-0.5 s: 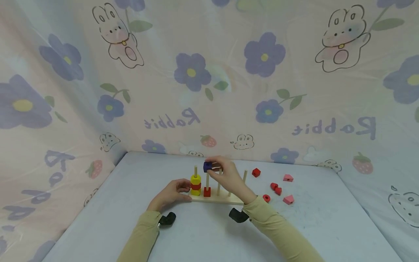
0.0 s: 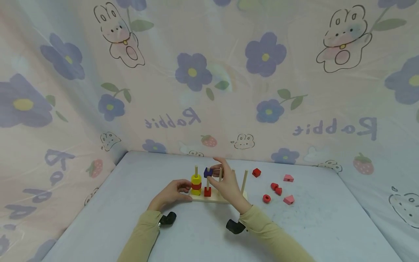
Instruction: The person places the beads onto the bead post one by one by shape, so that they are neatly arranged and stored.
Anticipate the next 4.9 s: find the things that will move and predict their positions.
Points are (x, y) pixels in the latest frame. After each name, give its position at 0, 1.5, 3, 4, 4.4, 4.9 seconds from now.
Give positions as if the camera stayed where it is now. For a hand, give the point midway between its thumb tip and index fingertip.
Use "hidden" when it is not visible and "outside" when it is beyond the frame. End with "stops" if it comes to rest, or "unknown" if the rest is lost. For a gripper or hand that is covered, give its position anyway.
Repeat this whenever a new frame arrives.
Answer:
dark blue square bead: (208, 172) (207, 189) stops
red square bead: (257, 172) (257, 172) (256, 172) (260, 177) (257, 158) (235, 151)
right hand: (211, 169) (236, 199) (258, 169) (263, 178) (259, 159) (237, 153)

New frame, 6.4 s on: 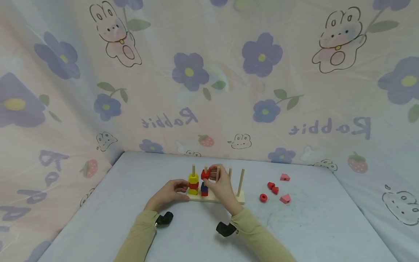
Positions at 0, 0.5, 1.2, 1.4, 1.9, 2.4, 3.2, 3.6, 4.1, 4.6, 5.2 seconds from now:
red rounded bead: (263, 197) (263, 197) (263, 197) (263, 197) (263, 197) (263, 198) (263, 189) (261, 171) (248, 154) (227, 156) (220, 162)
right hand: (207, 175) (207, 183) (226, 197) (237, 202) (266, 198) (264, 199) (264, 189) (262, 173) (250, 154) (227, 158) (219, 162)

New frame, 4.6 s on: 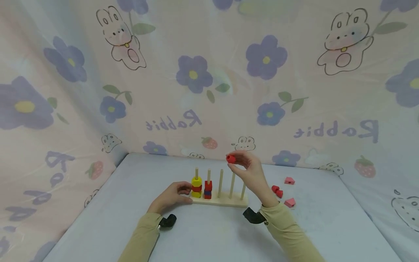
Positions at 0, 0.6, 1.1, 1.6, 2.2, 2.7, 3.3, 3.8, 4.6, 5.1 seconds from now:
red rounded bead: (231, 159) (224, 165) (222, 170) (221, 186) (220, 192) (219, 195) stops
right hand: (231, 161) (223, 165) (221, 171) (220, 186) (220, 193) (221, 193) (228, 197) (248, 205) (281, 190) (281, 194)

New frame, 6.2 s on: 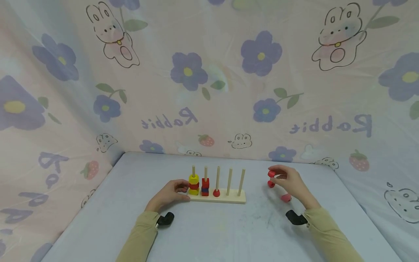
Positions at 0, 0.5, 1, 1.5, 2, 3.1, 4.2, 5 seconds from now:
red rounded bead: (272, 173) (254, 159) (228, 162) (220, 164) (219, 171) (217, 189) stops
right hand: (272, 175) (254, 160) (228, 164) (221, 165) (219, 171) (225, 190) (270, 183) (270, 183)

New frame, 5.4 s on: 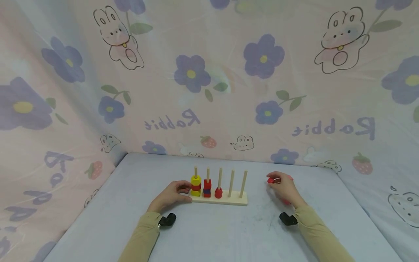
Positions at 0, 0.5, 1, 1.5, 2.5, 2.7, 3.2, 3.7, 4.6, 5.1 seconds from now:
red rounded bead: (271, 180) (259, 162) (235, 160) (221, 170) (219, 186) stops
pink triangular bead: (288, 200) (288, 200) (288, 200) (288, 200) (288, 200) (288, 200) (288, 200) (288, 200) (288, 197) (279, 175)
right hand: (271, 181) (259, 163) (236, 161) (221, 169) (224, 188) (231, 191) (265, 198) (290, 197) (290, 196) (280, 176)

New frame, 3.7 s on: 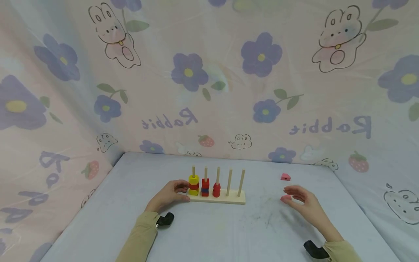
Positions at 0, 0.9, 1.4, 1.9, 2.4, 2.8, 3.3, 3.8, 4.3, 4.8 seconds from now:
pink triangular bead: (286, 198) (286, 195) (276, 173) (246, 164) (231, 168) (230, 178) (227, 193) stops
right hand: (287, 195) (287, 195) (278, 174) (247, 165) (232, 169) (231, 178) (229, 192) (247, 186) (283, 171) (293, 171)

